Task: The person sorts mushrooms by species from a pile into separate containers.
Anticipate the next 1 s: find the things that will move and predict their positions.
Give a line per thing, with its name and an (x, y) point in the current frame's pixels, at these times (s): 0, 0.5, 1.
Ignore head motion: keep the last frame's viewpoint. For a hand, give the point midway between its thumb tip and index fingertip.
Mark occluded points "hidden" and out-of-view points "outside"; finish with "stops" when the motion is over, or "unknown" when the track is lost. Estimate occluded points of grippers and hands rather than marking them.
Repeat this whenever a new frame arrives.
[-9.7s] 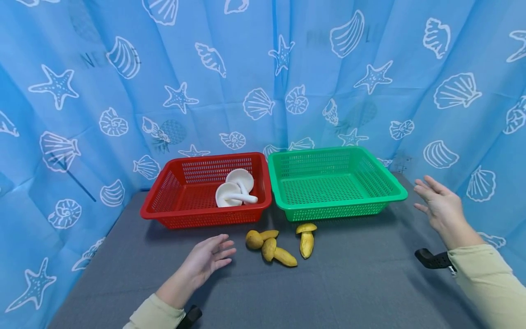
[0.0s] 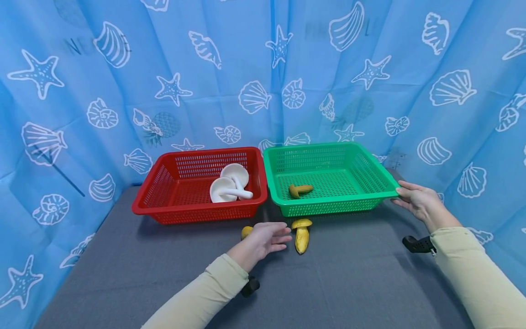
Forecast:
left hand: (291, 226) (298, 235) (303, 238)

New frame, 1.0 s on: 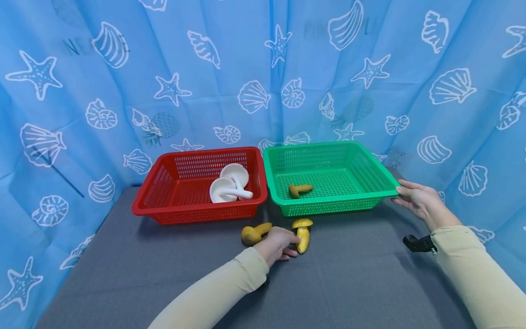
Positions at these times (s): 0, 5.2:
yellow-brown mushroom: (302, 235) (284, 187)
left hand: (303, 238) (283, 179)

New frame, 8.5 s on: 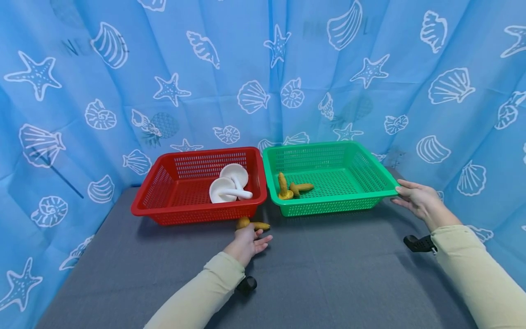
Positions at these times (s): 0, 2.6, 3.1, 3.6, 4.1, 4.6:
yellow-brown mushroom: (252, 225) (276, 190) (276, 183) (279, 173) (284, 166) (284, 165)
left hand: (258, 227) (281, 188) (282, 182) (286, 173) (290, 167) (290, 165)

